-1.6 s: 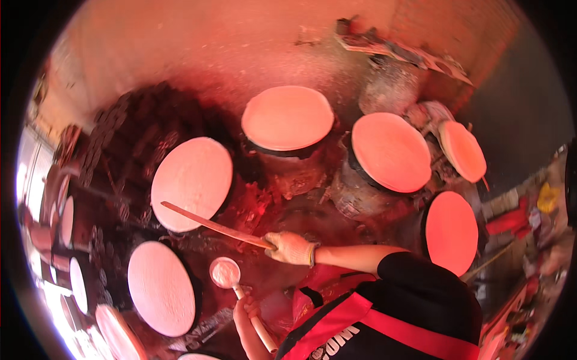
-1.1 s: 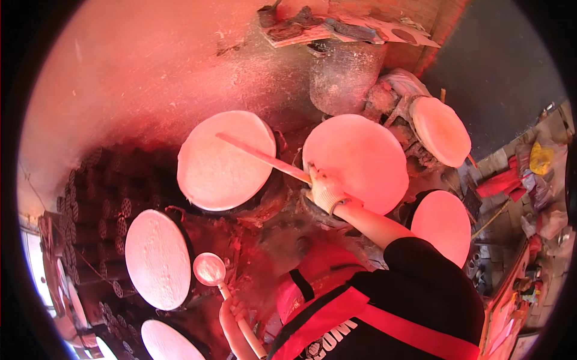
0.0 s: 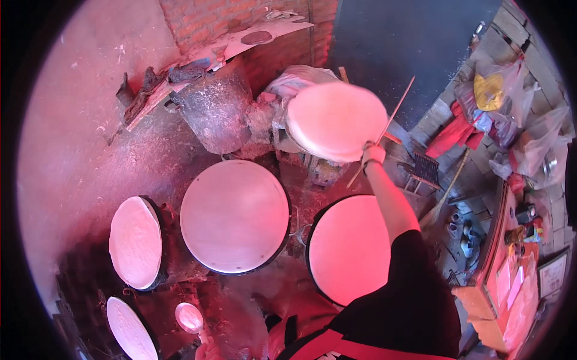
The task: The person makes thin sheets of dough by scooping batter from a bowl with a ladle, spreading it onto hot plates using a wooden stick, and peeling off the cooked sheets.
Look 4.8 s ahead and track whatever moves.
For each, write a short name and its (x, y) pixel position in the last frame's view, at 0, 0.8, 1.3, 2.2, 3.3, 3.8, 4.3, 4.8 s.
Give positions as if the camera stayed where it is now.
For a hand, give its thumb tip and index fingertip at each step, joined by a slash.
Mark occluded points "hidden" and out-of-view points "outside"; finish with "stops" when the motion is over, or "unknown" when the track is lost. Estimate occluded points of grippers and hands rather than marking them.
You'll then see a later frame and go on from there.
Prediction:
ladle with wooden handle: (198, 330) outside outside outside outside outside (190, 280) (238, 213)
long flat wooden stick: (383, 131) outside outside outside outside outside (222, 261) (282, 234)
left hand: (209, 309)/(214, 304) outside outside outside outside outside (206, 286)/(192, 279) (243, 218)/(237, 215)
right hand: (368, 141)/(367, 143) outside outside outside outside (347, 339)/(331, 347) (308, 279)/(296, 268) (296, 270)/(297, 253)

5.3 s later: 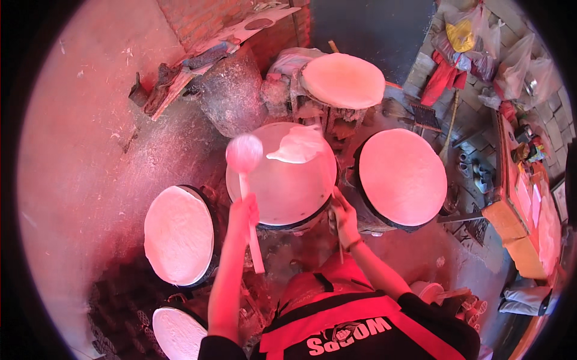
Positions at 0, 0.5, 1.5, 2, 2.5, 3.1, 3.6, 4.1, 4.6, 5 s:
ladle with wooden handle: (246, 192) (230, 246) (249, 279) (263, 290) (280, 310) (244, 294) (235, 350) (232, 332) (236, 330) (250, 315)
long flat wooden stick: (334, 202) (292, 179) (299, 169) (305, 156) (292, 175) (321, 209) (236, 185) (270, 234) (271, 234) (274, 231)
left hand: (252, 194)/(251, 202) (245, 250)/(246, 256) (263, 277)/(262, 273) (277, 284)/(269, 277) (300, 308)/(295, 301) (262, 297)/(257, 288) (251, 349)/(250, 343) (247, 335)/(245, 325) (253, 332)/(249, 322) (266, 317)/(263, 307)
right hand: (332, 201)/(330, 191) (295, 189)/(294, 181) (310, 177)/(304, 174) (322, 157)/(324, 162) (326, 172)/(322, 177) (368, 222)/(359, 219) (234, 195)/(231, 194) (272, 246)/(268, 244) (277, 245)/(273, 238) (292, 236)/(286, 232)

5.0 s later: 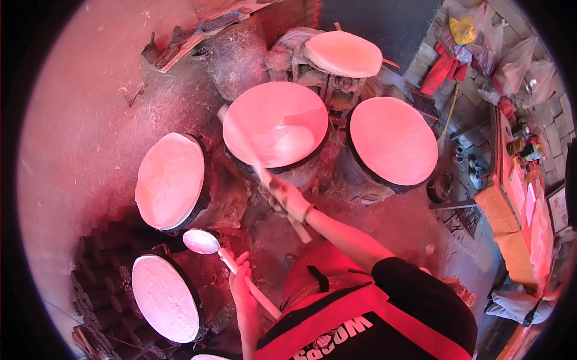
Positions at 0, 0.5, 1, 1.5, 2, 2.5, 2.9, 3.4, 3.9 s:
ladle with wooden handle: (229, 261) (250, 235) (271, 220) (269, 206) (267, 187) (271, 158) (263, 191) (262, 218) (260, 222)
long flat wooden stick: (262, 174) (288, 163) (288, 139) (332, 146) (315, 144) (299, 149) (300, 167) (345, 159) (356, 143)
left hand: (245, 264)/(243, 254) (269, 239)/(265, 230) (287, 222)/(287, 220) (278, 211)/(280, 210) (274, 189)/(275, 192) (274, 156)/(277, 159) (265, 190)/(269, 191) (264, 222)/(267, 223) (263, 226)/(266, 225)
right hand: (279, 179)/(274, 177) (318, 177)/(308, 176) (312, 149)/(306, 144) (326, 154)/(322, 149) (342, 164)/(335, 162) (325, 169)/(317, 165) (334, 184)/(330, 178) (369, 195)/(365, 181) (380, 181)/(375, 167)

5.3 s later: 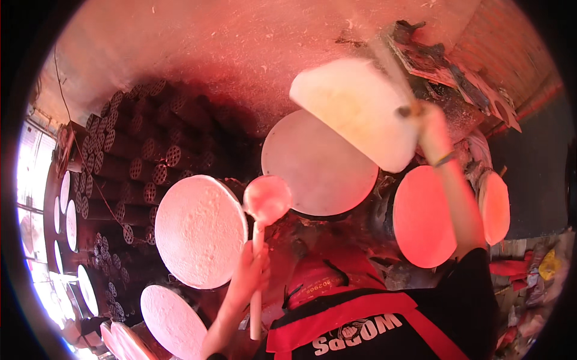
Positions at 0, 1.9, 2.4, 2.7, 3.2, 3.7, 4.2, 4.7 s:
ladle with wooden handle: (259, 238) (337, 145) (297, 126) (259, 190) (232, 219) (237, 240) (249, 261) (251, 272)
long flat wooden stick: (397, 76) (378, 174) (348, 172) (356, 188) (364, 183) (364, 186) (350, 170) (343, 163)
thin round dough sheet: (356, 110) (494, 209) stops
left hand: (264, 248)/(263, 247) (327, 152)/(329, 149) (295, 137)/(292, 134) (265, 193)/(265, 198) (241, 218)/(239, 229) (250, 237)/(252, 237) (265, 254)/(265, 252) (266, 264)/(263, 259)
right hand: (407, 113)/(404, 112) (371, 226)/(375, 214) (345, 194)/(349, 183) (351, 213)/(355, 204) (355, 200)/(353, 193) (366, 191)/(364, 194) (373, 188)/(368, 187) (374, 175)/(365, 171)

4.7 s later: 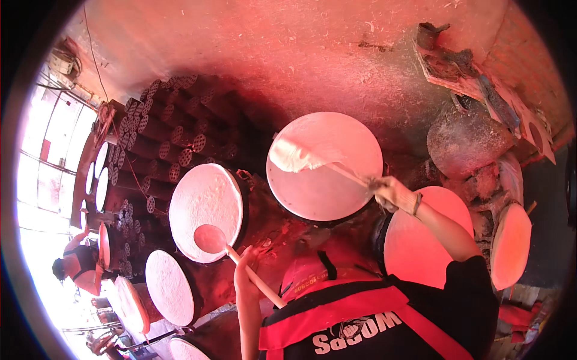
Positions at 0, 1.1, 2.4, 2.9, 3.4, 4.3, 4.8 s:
ladle with wooden handle: (234, 256) (237, 243) (219, 274) (247, 271) (263, 271) (272, 260) (283, 208)
long flat wooden stick: (341, 170) (326, 226) (292, 225) (335, 228) (354, 188) (343, 209) (350, 218)
left hand: (249, 253)/(250, 248) (249, 256)/(252, 242) (232, 286)/(234, 272) (261, 283)/(262, 270) (279, 281)/(280, 273) (273, 267)/(279, 265) (290, 213)/(287, 215)
right hand: (371, 187)/(363, 182) (357, 257)/(351, 253) (296, 242)/(295, 242) (342, 245)/(338, 241) (354, 198)/(351, 191) (343, 216)/(341, 214) (345, 253)/(349, 241)

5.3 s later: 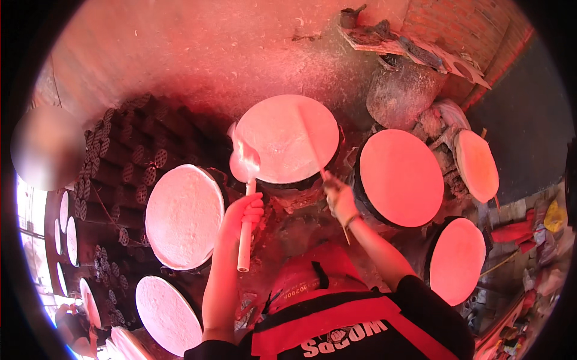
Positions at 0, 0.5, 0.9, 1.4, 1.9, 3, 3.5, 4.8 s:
ladle with wooden handle: (250, 193) (261, 260) (302, 257) (376, 274) (409, 255) (375, 294) outside outside
long flat wooden stick: (322, 171) (293, 215) (435, 216) (479, 221) (532, 193) (427, 197) outside outside
thin round dough sheet: (457, 261) (457, 261) (457, 261) (443, 261) (497, 229) (482, 178) (482, 178) hidden
left hand: (255, 194)/(254, 197) (267, 263)/(264, 266) (305, 261)/(297, 263) (370, 276)/(378, 278) (406, 261)/(409, 260) (378, 299)/(380, 294) outside outside
right hand: (326, 182)/(322, 183) (317, 255)/(316, 241) (429, 256)/(430, 255) (480, 250)/(480, 250) (529, 211)/(529, 211) (440, 230)/(439, 234) outside outside

